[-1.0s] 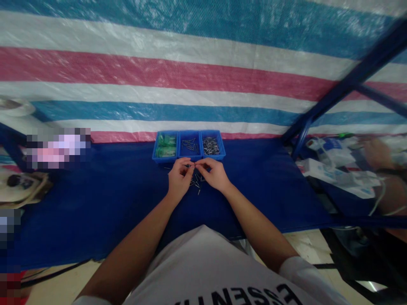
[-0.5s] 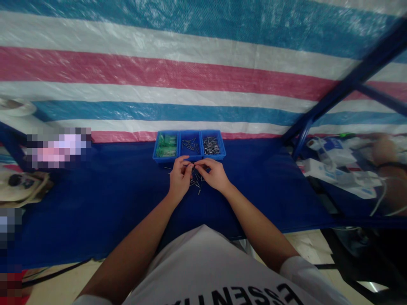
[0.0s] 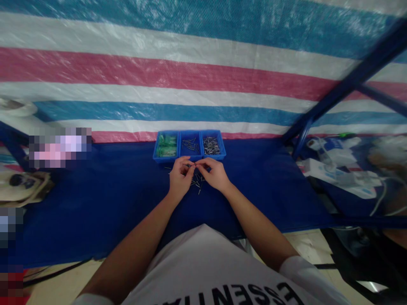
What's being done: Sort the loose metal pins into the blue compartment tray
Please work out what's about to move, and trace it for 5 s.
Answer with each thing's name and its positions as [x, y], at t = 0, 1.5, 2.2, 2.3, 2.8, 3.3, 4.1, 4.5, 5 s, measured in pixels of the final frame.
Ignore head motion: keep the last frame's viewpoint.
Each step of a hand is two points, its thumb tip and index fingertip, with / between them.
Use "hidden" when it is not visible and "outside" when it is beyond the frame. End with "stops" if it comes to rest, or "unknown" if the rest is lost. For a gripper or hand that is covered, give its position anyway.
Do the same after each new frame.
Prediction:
left hand: [194, 166]/[188, 158] [193, 166]/[189, 159] [192, 165]/[190, 159] [192, 165]/[190, 159] [195, 167]/[191, 160] [198, 170]/[193, 161] [194, 166]/[194, 161] [195, 166]/[195, 168] [197, 167]/[196, 166]
right hand: [197, 165]/[195, 164] [196, 166]/[194, 166] [195, 167]/[193, 168] [195, 168]/[192, 169] [196, 167]/[195, 166] [195, 166]/[198, 163] [197, 163]/[197, 167] [197, 162]/[198, 170] [198, 161]/[200, 171]

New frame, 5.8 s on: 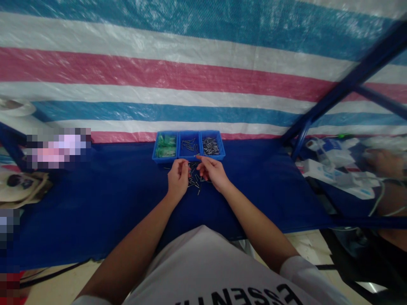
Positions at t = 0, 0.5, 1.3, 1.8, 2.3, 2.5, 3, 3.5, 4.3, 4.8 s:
left hand: [187, 162]/[188, 163] [188, 164]/[189, 163] [191, 166]/[190, 164] [197, 169]/[197, 167] [196, 168]/[196, 167] [195, 167]/[195, 165] [192, 165]/[193, 166] [194, 166]/[193, 165] [192, 165]/[193, 169] [194, 166]/[193, 164]
right hand: [200, 158]/[196, 159] [200, 169]/[196, 166] [200, 165]/[197, 166] [197, 165]/[201, 161] stops

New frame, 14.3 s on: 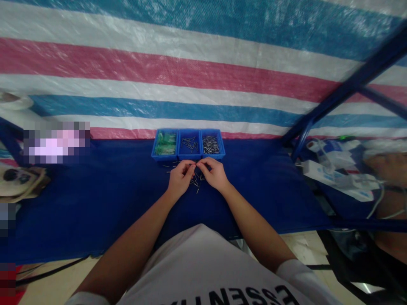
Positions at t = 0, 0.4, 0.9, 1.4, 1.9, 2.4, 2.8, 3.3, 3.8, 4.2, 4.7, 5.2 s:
left hand: [194, 166]/[195, 165] [192, 163]/[192, 170] [195, 166]/[194, 166] [190, 162]/[190, 175] [188, 161]/[190, 173] [188, 162]/[190, 173] [186, 161]/[189, 172] [186, 161]/[189, 170] [186, 161]/[189, 170] [190, 163]/[191, 168] [196, 168]/[193, 162] [194, 166]/[193, 162]
right hand: [198, 164]/[197, 166] [194, 168]/[194, 167] [197, 164]/[197, 168] [193, 167]/[195, 165] [200, 162]/[202, 161] [198, 164]/[198, 150] [199, 168]/[195, 166] [199, 172]/[191, 169] [198, 172]/[191, 170] [200, 165]/[196, 162] [196, 165]/[198, 158] [196, 164]/[197, 162]

